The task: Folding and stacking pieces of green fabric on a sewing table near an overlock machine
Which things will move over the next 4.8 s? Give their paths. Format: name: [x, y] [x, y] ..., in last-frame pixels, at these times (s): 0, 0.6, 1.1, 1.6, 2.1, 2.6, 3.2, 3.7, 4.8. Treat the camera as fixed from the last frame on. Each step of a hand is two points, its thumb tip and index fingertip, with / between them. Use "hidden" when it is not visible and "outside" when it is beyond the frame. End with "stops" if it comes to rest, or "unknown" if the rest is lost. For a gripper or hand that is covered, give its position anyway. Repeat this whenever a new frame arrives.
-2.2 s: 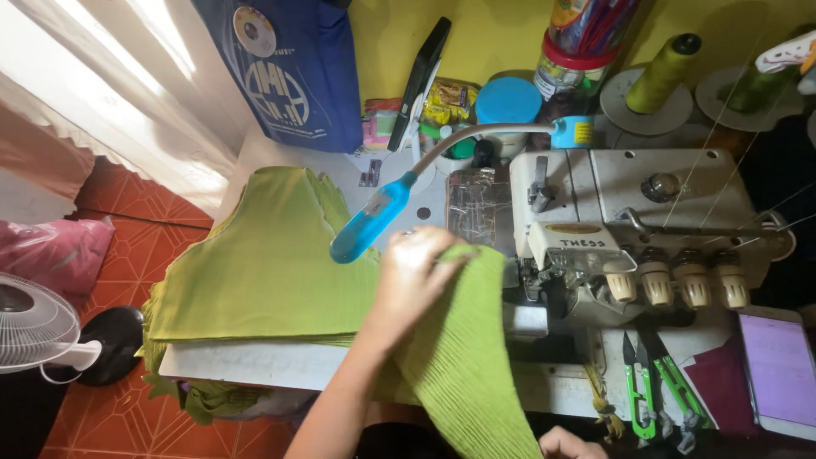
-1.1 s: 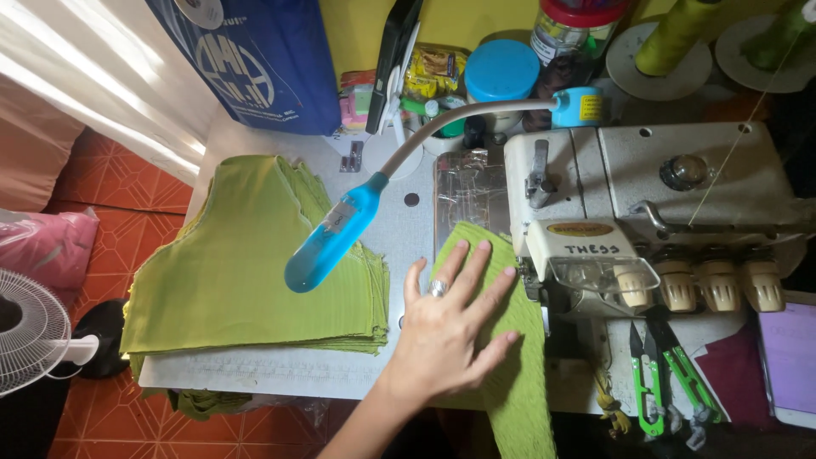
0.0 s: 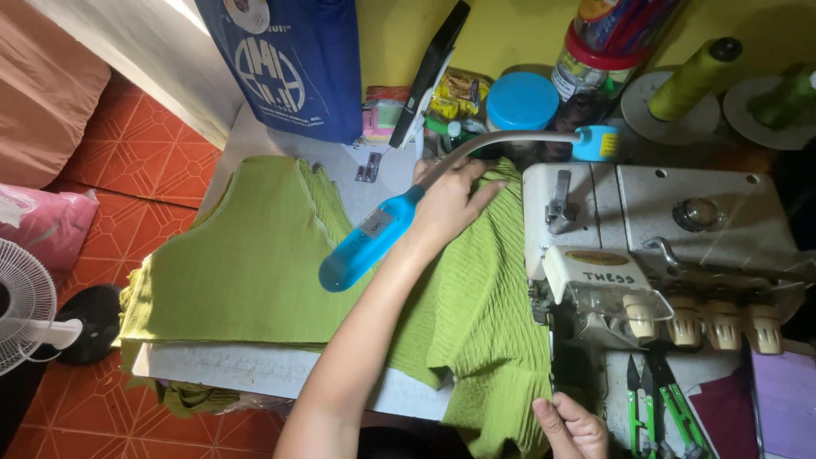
green ribbed fabric piece: [482, 312] [483, 308] [465, 291] [468, 287] [481, 290] [476, 261] [440, 261] [450, 269] [450, 297]
left hand: [496, 181]/[486, 171] [428, 387]/[426, 389] [528, 380]/[521, 328] [521, 311]/[517, 259] [506, 247]/[499, 198] [465, 192]/[452, 177] [509, 344]/[525, 302] [538, 364]/[557, 335] [373, 272]/[394, 256]
right hand: [538, 405]/[545, 397] [515, 423]/[521, 394] [524, 434]/[544, 397] [512, 402]/[525, 376] [519, 363]/[519, 337] [469, 360]/[494, 326] [500, 383]/[505, 379] [545, 392]/[539, 379] [523, 387]/[515, 384]

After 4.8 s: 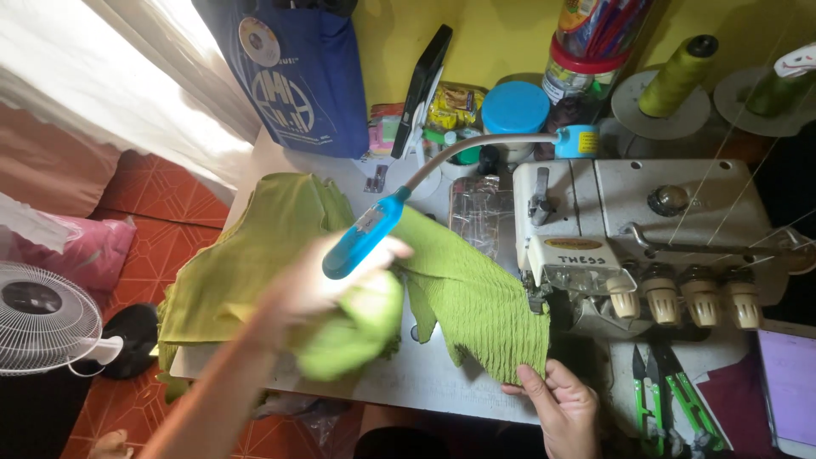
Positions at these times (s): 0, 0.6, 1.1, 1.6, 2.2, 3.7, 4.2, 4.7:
green ribbed fabric piece: [446, 287] [483, 319] [479, 300] [474, 323] [470, 326] [449, 277] [433, 285] [428, 297]
green thread snips: [682, 393] [682, 393] [682, 393] [682, 393] [682, 393] [682, 393] [686, 391] [615, 359]
left hand: [374, 265]/[393, 251] [485, 283]/[499, 281] [506, 342]/[507, 337] [539, 312]/[532, 305] [504, 300]/[492, 294] [511, 303]/[489, 275] [485, 240]/[462, 214] [438, 268]/[426, 271]
right hand: [521, 370]/[514, 368] [520, 379]/[522, 362] [528, 376]/[526, 361] [601, 367]/[533, 359] [509, 378]/[509, 387] [538, 326]/[532, 366] [676, 415]/[703, 401] unknown

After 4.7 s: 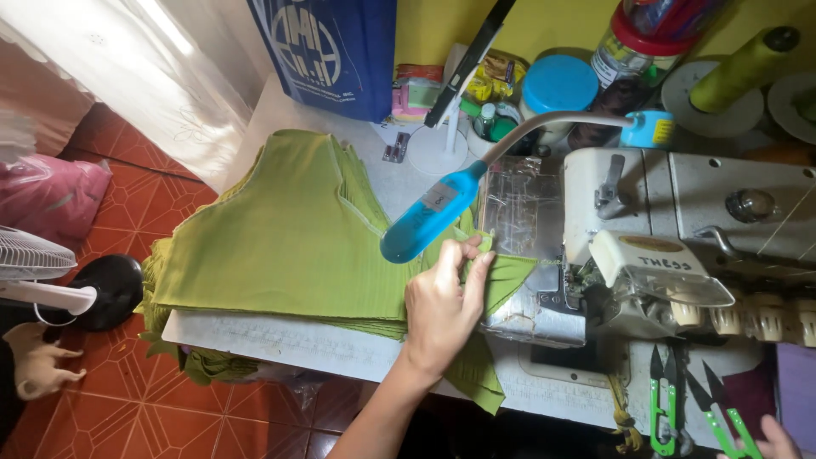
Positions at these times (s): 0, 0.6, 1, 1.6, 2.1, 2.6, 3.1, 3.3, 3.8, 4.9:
green ribbed fabric piece: [472, 287] [467, 292] [394, 265] [350, 273] [498, 359] [519, 370] [523, 360] [519, 345] [506, 309] [513, 276]
green thread snips: [637, 357] [551, 301] [706, 406] [706, 389] [712, 406] stops
left hand: [487, 257]/[471, 258] [486, 261]/[470, 262] [272, 208]/[284, 196] [426, 309]/[426, 314] [523, 290]/[510, 294] [532, 323]/[553, 307] [563, 322]/[562, 264] [561, 296]/[554, 234] [542, 226]/[534, 175] [549, 351]/[545, 308]

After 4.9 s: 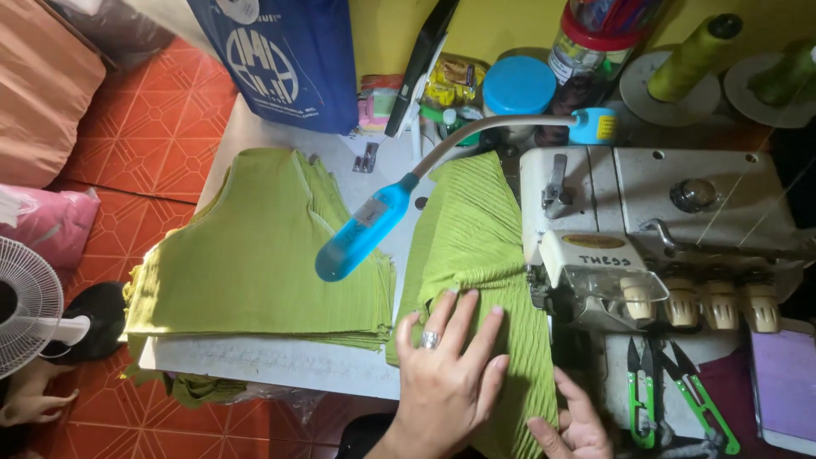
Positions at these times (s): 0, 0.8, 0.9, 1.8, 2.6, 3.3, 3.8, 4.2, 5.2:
green ribbed fabric piece: [478, 280] [477, 292] [476, 291] [454, 247] [443, 262] [473, 301] [466, 312] [402, 294] [477, 333]
left hand: [504, 356]/[499, 313] [509, 242]/[498, 192] [507, 229]/[496, 178] [419, 171]/[407, 186] [549, 365]/[561, 319] [440, 276]/[430, 245] [425, 275]/[428, 274] [209, 232]/[178, 240] [455, 301]/[498, 290]
right hand: [530, 422]/[549, 373] [525, 393]/[537, 361] [525, 382]/[537, 350] [478, 349]/[503, 316] [561, 378]/[559, 359] [529, 374]/[534, 386] [527, 372]/[537, 383] [527, 377]/[533, 388] [523, 379]/[531, 391]

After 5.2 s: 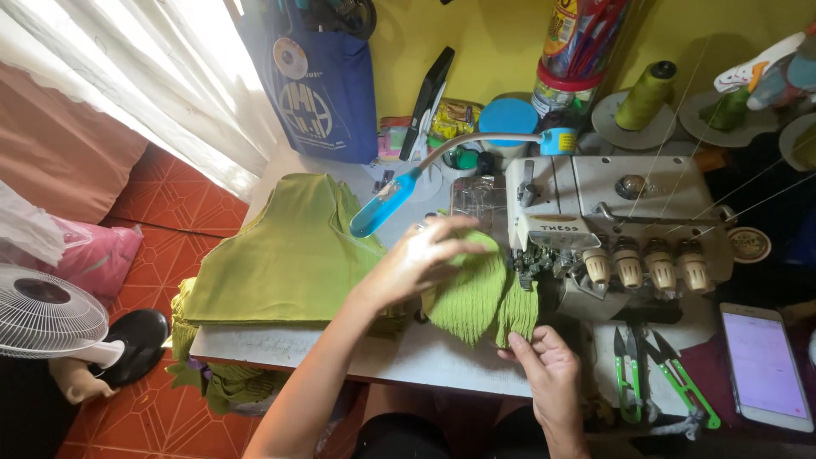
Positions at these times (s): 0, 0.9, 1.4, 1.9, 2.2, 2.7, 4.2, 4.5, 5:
green ribbed fabric piece: [472, 291] [479, 297] [481, 292] [482, 291] [468, 293] [449, 272] [437, 249] [434, 257] [445, 263]
green thread snips: [677, 376] [677, 376] [677, 376] [677, 376] [677, 376] [677, 376] [667, 364] [669, 362] [598, 350]
left hand: [453, 260]/[483, 244] [521, 288]/[512, 273] [532, 269]/[525, 263] [523, 275]/[511, 268] [510, 273]/[496, 263] [507, 289]/[512, 274] [483, 246]/[476, 212] [449, 260]/[438, 229] [468, 285]/[465, 266]
right hand: [514, 336]/[520, 345] [530, 343]/[527, 328] [561, 328]/[522, 323] [513, 339]/[508, 334] [496, 341]/[499, 355] [510, 349]/[511, 354] [653, 384]/[677, 367] [686, 385]/[686, 376] [586, 361]/[611, 338]

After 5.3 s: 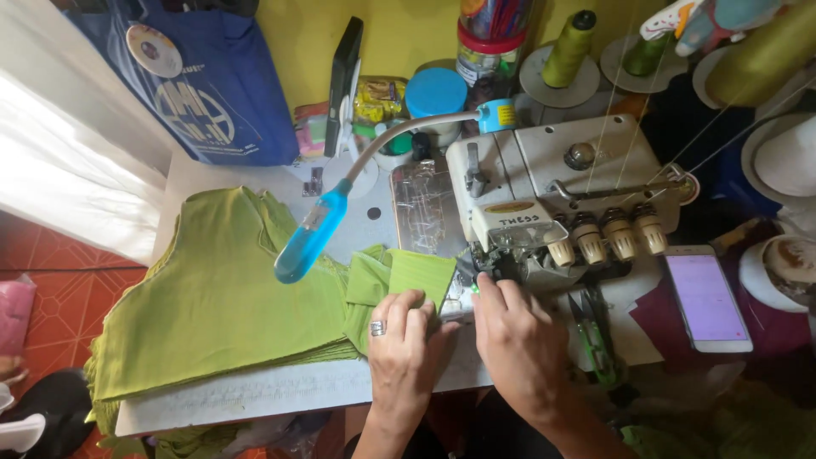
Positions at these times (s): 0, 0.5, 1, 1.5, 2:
green ribbed fabric piece: [398, 287] [374, 332] [460, 444] [436, 413] outside
green thread snips: [474, 280] [637, 329] [613, 346] stops
left hand: [455, 318]/[430, 311] [404, 364]/[401, 372] [445, 448]/[435, 432] outside/[314, 426] outside
right hand: [475, 290]/[481, 275] [627, 340]/[646, 321] [477, 399]/[473, 397] [526, 390]/[522, 320] [434, 387]/[431, 374]

